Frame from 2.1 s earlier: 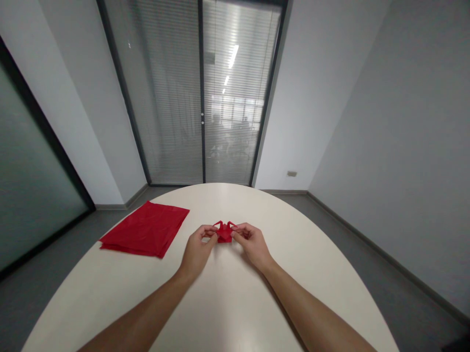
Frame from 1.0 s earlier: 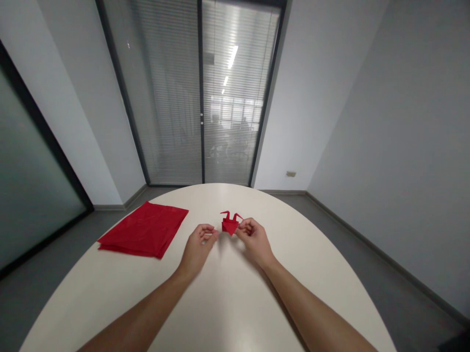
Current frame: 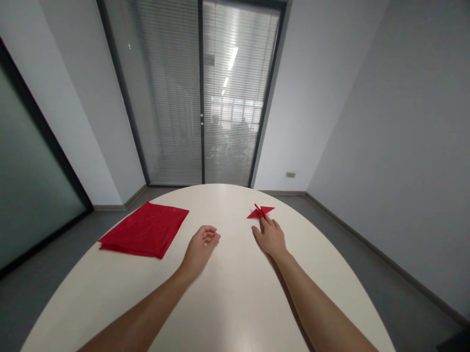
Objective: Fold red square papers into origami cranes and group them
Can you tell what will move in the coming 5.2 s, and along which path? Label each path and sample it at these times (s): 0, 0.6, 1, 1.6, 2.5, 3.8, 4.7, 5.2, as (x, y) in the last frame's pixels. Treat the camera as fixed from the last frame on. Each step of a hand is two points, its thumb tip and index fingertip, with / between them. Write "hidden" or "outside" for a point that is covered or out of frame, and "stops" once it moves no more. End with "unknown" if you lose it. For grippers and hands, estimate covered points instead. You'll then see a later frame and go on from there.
red origami crane: (260, 212) (267, 211) (266, 210) (259, 211) (267, 210) stops
left hand: (221, 234)/(216, 232) (222, 235)/(216, 233) (221, 236)/(218, 234) (221, 236)/(219, 234) (220, 237)/(219, 235) (220, 237)/(219, 236) (191, 238)/(182, 224) (187, 236)/(176, 223)
right hand: (255, 226)/(260, 218) (256, 226)/(264, 215) (257, 227)/(261, 222) (257, 228)/(260, 223) (257, 227)/(264, 216) (257, 227)/(263, 216) (258, 229)/(260, 228) (258, 228)/(260, 228)

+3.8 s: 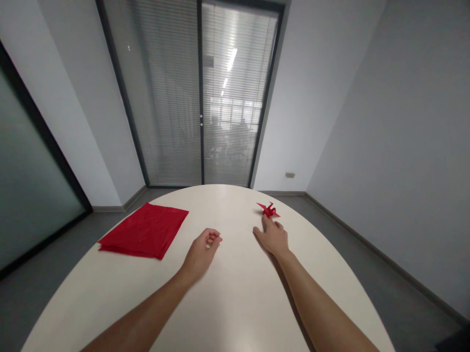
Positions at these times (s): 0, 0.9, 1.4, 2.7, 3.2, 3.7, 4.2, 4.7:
red square paper sheet: (146, 231) (146, 231) (145, 229) (239, 257) (230, 264) (226, 258) (228, 254) (225, 251)
left hand: (221, 238)/(219, 237) (191, 239)/(183, 225) (188, 237)/(177, 224) (231, 268)/(231, 250) (224, 254)/(227, 238) (215, 246)/(213, 231) (219, 249)/(217, 233) (211, 243)/(210, 229)
right hand: (257, 227)/(263, 216) (258, 229)/(260, 229) (258, 229)/(260, 229) (248, 216)/(242, 218) (228, 245)/(224, 231) (222, 248)/(221, 232) (231, 243)/(233, 227) (222, 258)/(221, 235)

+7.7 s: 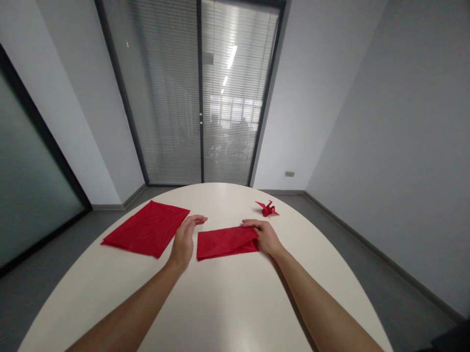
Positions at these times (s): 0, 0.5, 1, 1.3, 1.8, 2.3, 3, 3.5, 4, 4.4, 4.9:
red square paper sheet: (227, 242) (228, 242) (226, 241) (226, 241) (226, 241) (223, 245) (217, 234) (222, 233) (222, 241) (224, 250) (223, 238)
left hand: (195, 221)/(203, 219) (219, 247)/(223, 232) (218, 246)/(220, 231) (220, 246)/(220, 231) (218, 245)/(218, 229) (213, 234)/(214, 221) (205, 222)/(205, 222) (204, 225)/(210, 224) (206, 228)/(211, 228) (216, 244)/(220, 231) (215, 242)/(214, 232)
right hand: (251, 230)/(242, 226) (235, 230)/(228, 221) (225, 245)/(230, 226) (229, 240)/(235, 222) (241, 232)/(239, 219) (238, 227)/(238, 213) (227, 237)/(229, 221) (233, 227)/(233, 225) (239, 233)/(231, 232) (226, 246)/(218, 233) (233, 232)/(227, 228)

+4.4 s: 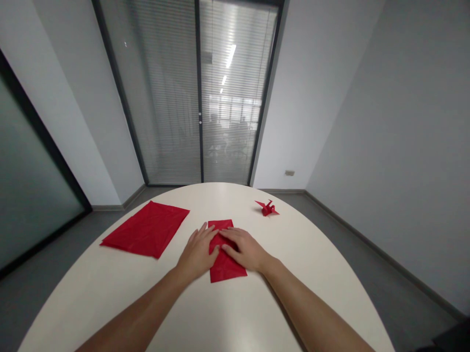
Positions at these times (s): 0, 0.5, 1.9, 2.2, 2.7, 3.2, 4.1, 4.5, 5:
red square paper sheet: (223, 250) (223, 238) (222, 231) (225, 231) (222, 230) (224, 229) (226, 228) (226, 227) (218, 233)
left hand: (215, 245)/(220, 231) (215, 243)/(214, 232) (217, 244)/(215, 231) (218, 249)/(224, 236) (219, 246)/(220, 233) (219, 247)/(222, 235) (223, 252)/(227, 238) (220, 247)/(222, 231) (221, 244)/(201, 213)
right hand: (226, 246)/(217, 233) (232, 232)/(226, 228) (237, 231)/(245, 218) (237, 233)/(243, 219) (238, 232)/(246, 217) (237, 231)/(243, 216) (237, 234)/(245, 205) (235, 235)/(245, 207) (234, 242)/(231, 215)

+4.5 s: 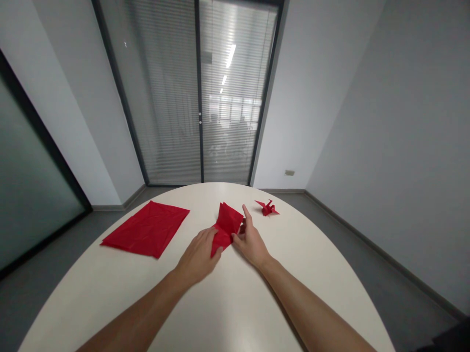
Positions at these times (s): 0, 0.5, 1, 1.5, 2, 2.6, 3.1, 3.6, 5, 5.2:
red square paper sheet: (225, 227) (218, 233) (216, 241) (220, 242) (223, 239) (221, 238) (222, 238) (220, 236) (221, 242) (221, 242)
left hand: (219, 246)/(222, 231) (220, 244)/(201, 213) (212, 232)/(200, 212) (219, 249)/(222, 229) (216, 244)/(219, 233) (217, 248)/(220, 232) (218, 246)/(220, 233) (215, 242)/(218, 246) (211, 235)/(212, 233) (211, 237)/(213, 232)
right hand: (235, 235)/(244, 207) (233, 242)/(230, 214) (234, 244)/(219, 237) (230, 240)/(220, 233) (234, 238)/(224, 229) (224, 252)/(220, 231) (223, 250)/(221, 231) (224, 244)/(225, 240) (232, 237)/(227, 227) (232, 235)/(227, 226)

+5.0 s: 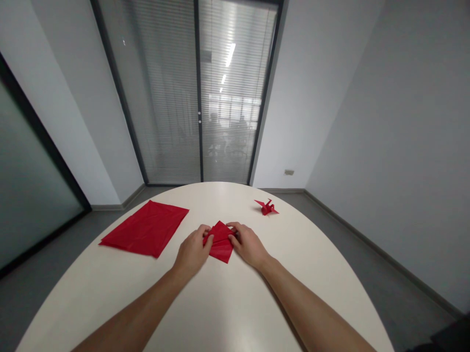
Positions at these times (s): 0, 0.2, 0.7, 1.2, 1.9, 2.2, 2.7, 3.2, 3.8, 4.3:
red square paper sheet: (220, 242) (220, 242) (220, 242) (221, 245) (225, 240) (224, 235) (224, 224) (225, 232) (227, 238) (223, 242)
left hand: (209, 235)/(211, 233) (210, 237)/(212, 232) (209, 238)/(212, 224) (213, 241)/(218, 235) (206, 229)/(211, 227) (209, 232)/(217, 222) (203, 228)/(213, 220) (205, 232)/(208, 226) (214, 242)/(222, 236) (216, 245)/(221, 230)
right hand: (231, 236)/(226, 226) (231, 235)/(226, 226) (232, 236)/(226, 226) (230, 240)/(223, 235) (231, 230)/(228, 224) (229, 232)/(226, 223) (238, 229)/(231, 222) (239, 223)/(242, 211) (236, 236)/(233, 215) (223, 250)/(219, 240)

